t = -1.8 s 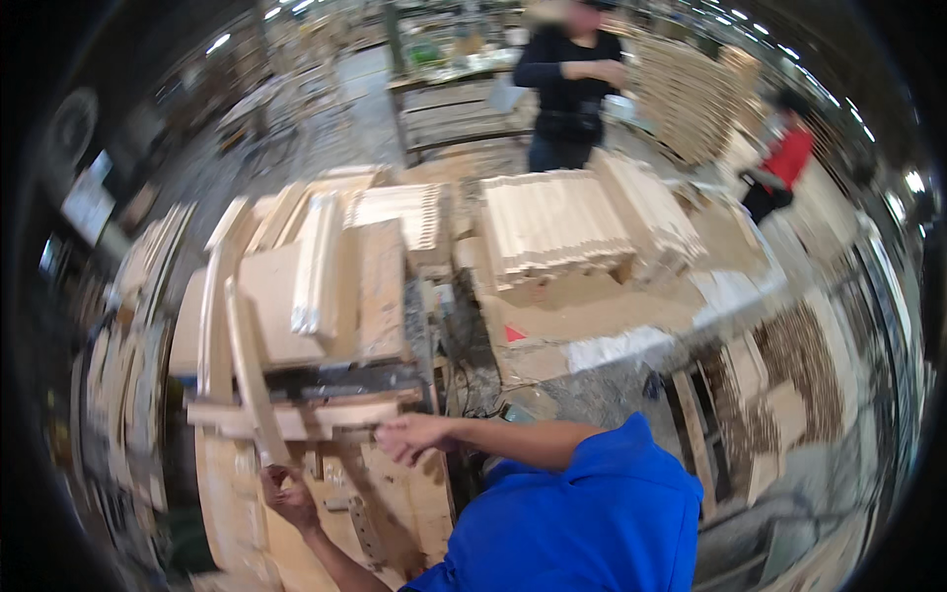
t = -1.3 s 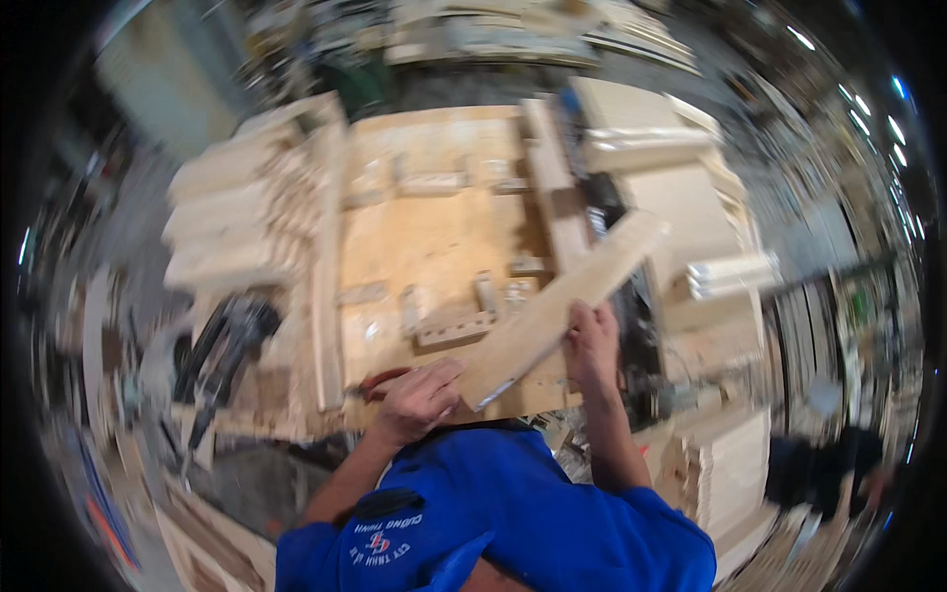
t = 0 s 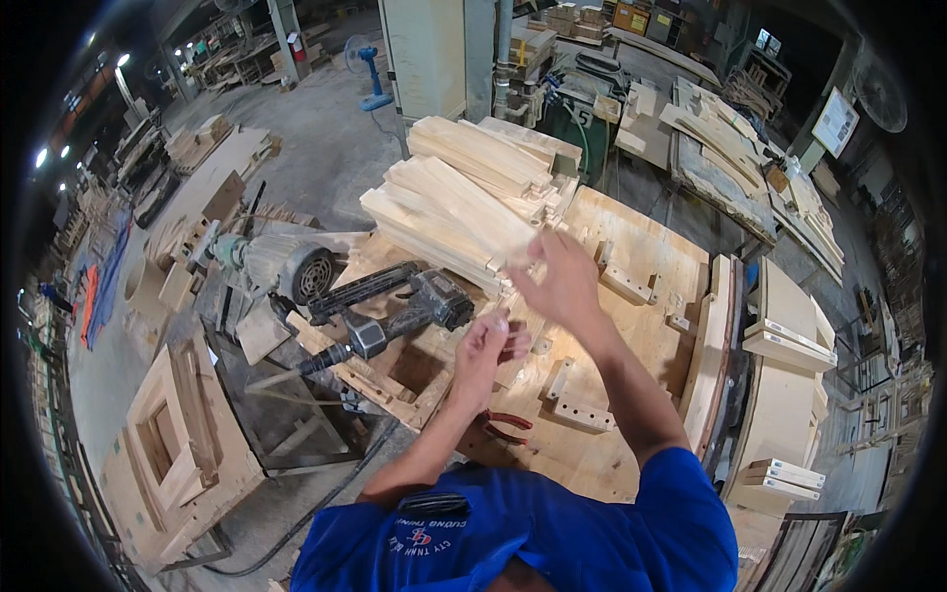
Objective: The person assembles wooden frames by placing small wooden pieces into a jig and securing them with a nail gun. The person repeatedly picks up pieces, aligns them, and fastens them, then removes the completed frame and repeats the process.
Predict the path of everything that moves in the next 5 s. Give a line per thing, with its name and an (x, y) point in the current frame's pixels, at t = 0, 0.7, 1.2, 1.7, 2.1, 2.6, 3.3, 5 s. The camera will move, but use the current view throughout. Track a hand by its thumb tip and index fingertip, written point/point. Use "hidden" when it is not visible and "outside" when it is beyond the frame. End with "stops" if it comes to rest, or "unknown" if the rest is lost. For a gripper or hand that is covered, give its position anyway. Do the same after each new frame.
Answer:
long mortised wooden side rail: (527, 320) (527, 320) (548, 301) (551, 295) (551, 291) (552, 289) (555, 291) (554, 283)
wide tenoned wooden crosspiece: (466, 210) (605, 402) (591, 391) stops
narrow tenoned wooden crosspiece: hidden hidden hidden hidden hidden hidden (497, 145) (634, 258)
left hand: (508, 323)/(512, 312) (489, 391)/(493, 403) (492, 370)/(490, 382) (498, 364)/(496, 378) (497, 365)/(495, 380) (496, 364)/(494, 379) (523, 342)/(527, 347) (546, 295)/(557, 267)
right hand: (517, 268)/(535, 252) (603, 424)/(607, 382) (580, 412)/(583, 372) (580, 409)/(583, 366) (575, 408)/(584, 369) (573, 408)/(580, 369) (533, 182)/(544, 169) (645, 282)/(644, 251)

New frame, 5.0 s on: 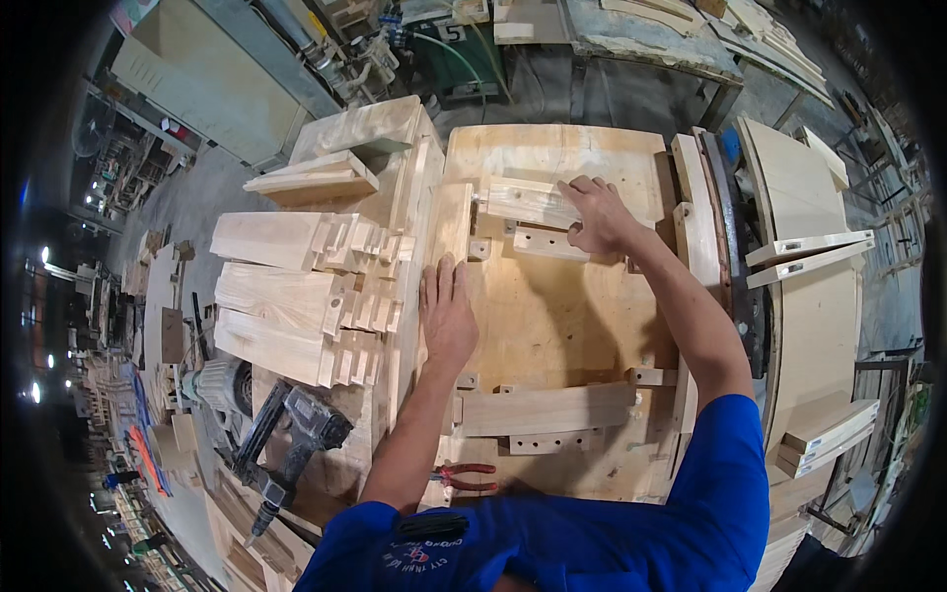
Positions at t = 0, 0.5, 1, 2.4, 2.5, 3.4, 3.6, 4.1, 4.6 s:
right hand: (580, 227)/(564, 183) (569, 228)/(550, 191) (566, 228)/(545, 190) (517, 429)/(500, 401) stops

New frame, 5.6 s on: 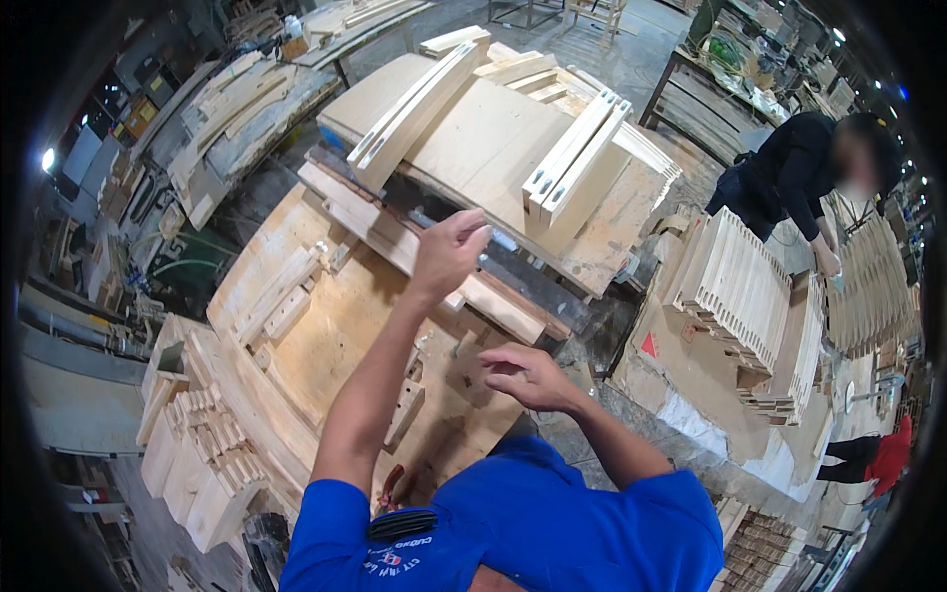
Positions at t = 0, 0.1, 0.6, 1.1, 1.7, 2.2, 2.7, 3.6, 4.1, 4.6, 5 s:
wide tenoned wooden crosspiece: (404, 382) (404, 382) (404, 382) (404, 382) (404, 382) (404, 382) (404, 382) (404, 382) (256, 395) (258, 401) (262, 411)
long mortised wooden side rail: (584, 166) (584, 166) (584, 166) (576, 186) (566, 216) (575, 314) (359, 282) (383, 275) stops
left hand: (488, 229)/(484, 213) (506, 211)/(498, 199) (521, 208)/(521, 171) (506, 248)/(521, 206) (498, 322)/(499, 295) (509, 423)/(519, 390) (367, 279)/(373, 276) (372, 266)/(379, 272) (371, 268)/(376, 271) stops
right hand: (489, 381)/(481, 358) (515, 376)/(509, 356) (556, 333)/(551, 319) (540, 285)/(550, 240) (536, 298)/(545, 285) (558, 354)/(566, 316) (397, 331)/(400, 277) (418, 388)/(415, 362) (393, 417)/(366, 379) (393, 416)/(370, 380) (394, 415)/(376, 383)

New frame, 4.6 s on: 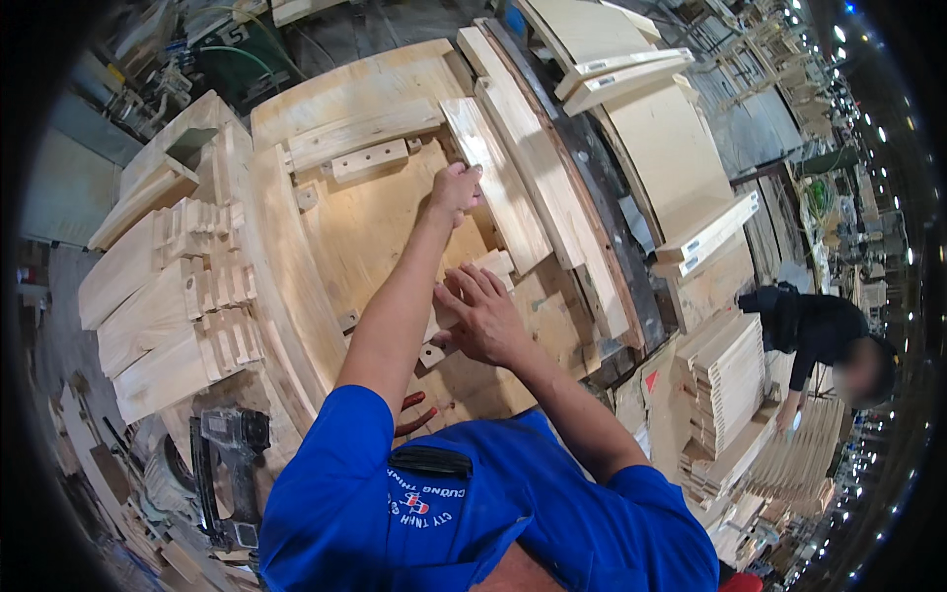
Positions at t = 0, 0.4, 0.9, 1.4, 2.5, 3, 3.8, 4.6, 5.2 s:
wide tenoned wooden crosspiece: (444, 303) (445, 304) (441, 302) (428, 310) stops
left hand: (483, 166)/(483, 170) (488, 166)/(488, 169) (487, 168)/(485, 174) (467, 232)/(461, 236) (450, 250)/(451, 246) (456, 283)/(448, 263) (483, 330)/(445, 267) stops
right hand: (441, 337)/(439, 287) (441, 336)/(443, 294) (441, 336)/(441, 293) (440, 333)/(437, 295) (438, 331)/(435, 296) (470, 405)/(460, 375) (483, 397)/(475, 371) (489, 399)/(483, 375) (491, 394)/(486, 370)

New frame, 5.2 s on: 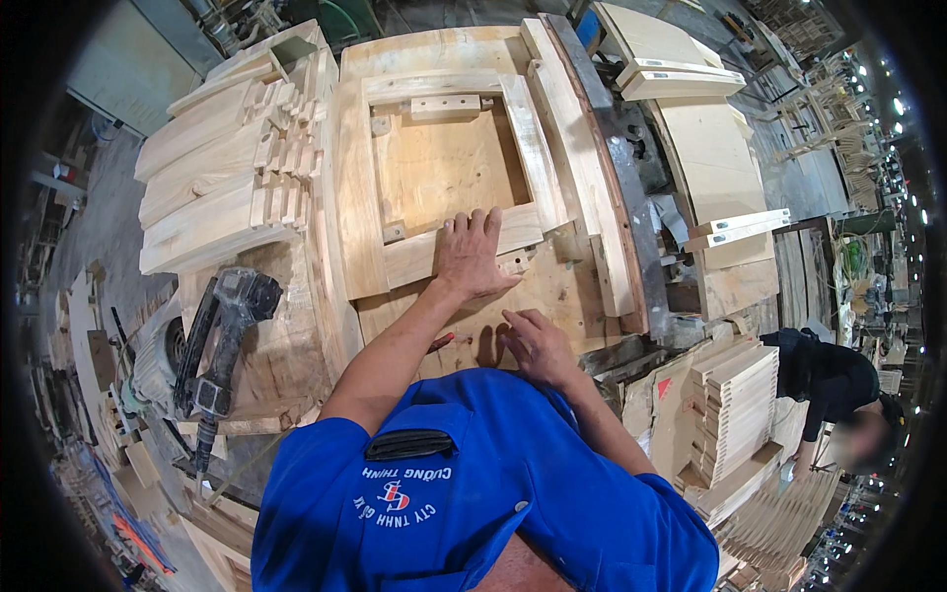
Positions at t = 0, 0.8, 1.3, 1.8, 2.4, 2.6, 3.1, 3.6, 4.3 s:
black pneumatic nail gun: (225, 333) (225, 333) (225, 333) (225, 333) (219, 322) (269, 237) (594, 210) (594, 231) (594, 200)
left hand: (515, 279)/(494, 209) (491, 283)/(481, 214) (492, 283)/(479, 213) (288, 328)/(256, 301) (221, 369)/(204, 331) (278, 315)/(254, 249) (595, 261)/(588, 207) (569, 252)/(555, 250) (569, 228)/(560, 223)
right hand: (508, 339)/(507, 314) (511, 276)/(507, 209) (516, 277)/(507, 207) (572, 291)/(581, 257) (524, 312)/(518, 269) (505, 297)/(495, 226) (605, 205)/(588, 200) (607, 198)/(584, 228) (604, 164)/(585, 196)

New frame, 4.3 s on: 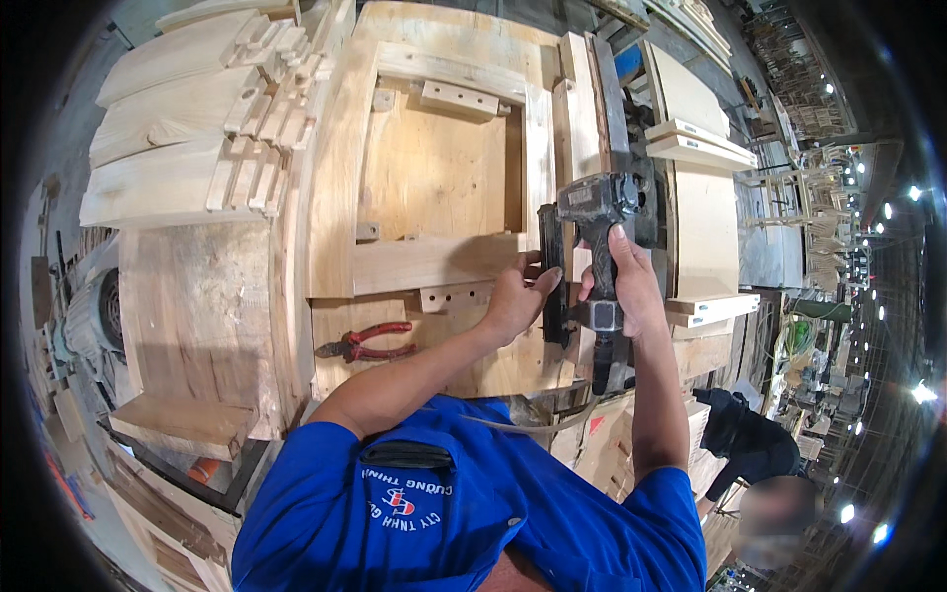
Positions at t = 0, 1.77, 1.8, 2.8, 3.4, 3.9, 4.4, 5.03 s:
long mortised wooden side rail: (540, 158) (540, 158) (540, 158) (540, 158) (540, 158) hidden hidden (556, 172)
black pneumatic nail gun: (589, 249) (443, 77) (451, 88) (434, 241) (442, 230) (197, 246) (182, 327) (191, 316)
left hand: (556, 269)/(544, 258) (432, 115)/(420, 117) (437, 127)/(422, 127) (426, 272)/(430, 271) (423, 273)/(417, 259) (123, 401)/(93, 351) (143, 364)/(140, 362) (347, 502)/(346, 435)
right hand: (618, 224)/(586, 247) (439, 33)/(426, 68) (444, 43)/(430, 78) (402, 222)/(403, 245) (409, 245)/(412, 241) (235, 202)/(202, 213) (237, 279)/(247, 297) (519, 240)/(519, 230)

